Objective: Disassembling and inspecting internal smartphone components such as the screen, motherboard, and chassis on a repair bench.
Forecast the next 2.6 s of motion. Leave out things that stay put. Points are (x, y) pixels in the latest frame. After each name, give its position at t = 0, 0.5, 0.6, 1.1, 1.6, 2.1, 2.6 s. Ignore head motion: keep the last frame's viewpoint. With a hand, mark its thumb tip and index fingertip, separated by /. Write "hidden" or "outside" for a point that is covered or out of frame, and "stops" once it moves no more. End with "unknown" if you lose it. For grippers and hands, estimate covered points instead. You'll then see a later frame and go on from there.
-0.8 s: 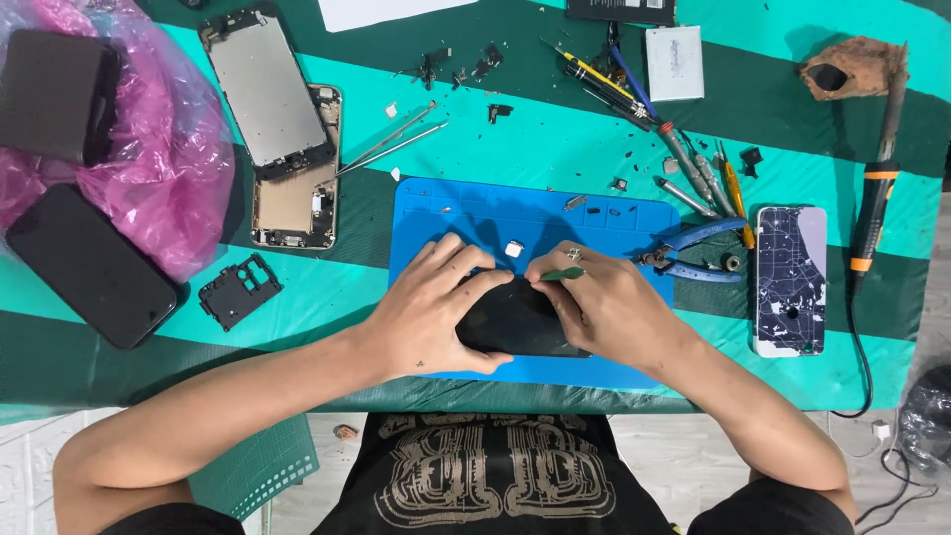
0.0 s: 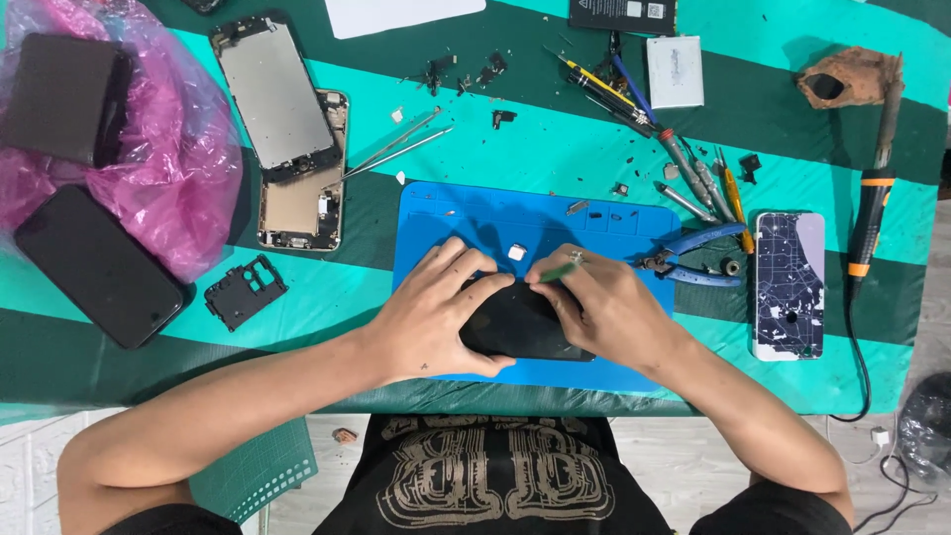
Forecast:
green plastic pry tool: (554, 273) (551, 272) (553, 271) (569, 217) (600, 261) (670, 337) (619, 414)
left hand: (505, 355)/(511, 282) (505, 354)/(512, 283) (502, 353)/(511, 283) (499, 359)/(512, 290) (502, 355)/(509, 289) (496, 330)/(516, 298) (499, 332)/(512, 306)
right hand: (530, 280)/(528, 277) (526, 279)/(524, 275) (529, 280)/(523, 272) (549, 262)/(542, 239) (560, 280)/(559, 261) (585, 314)/(597, 320) (559, 331)/(560, 348)

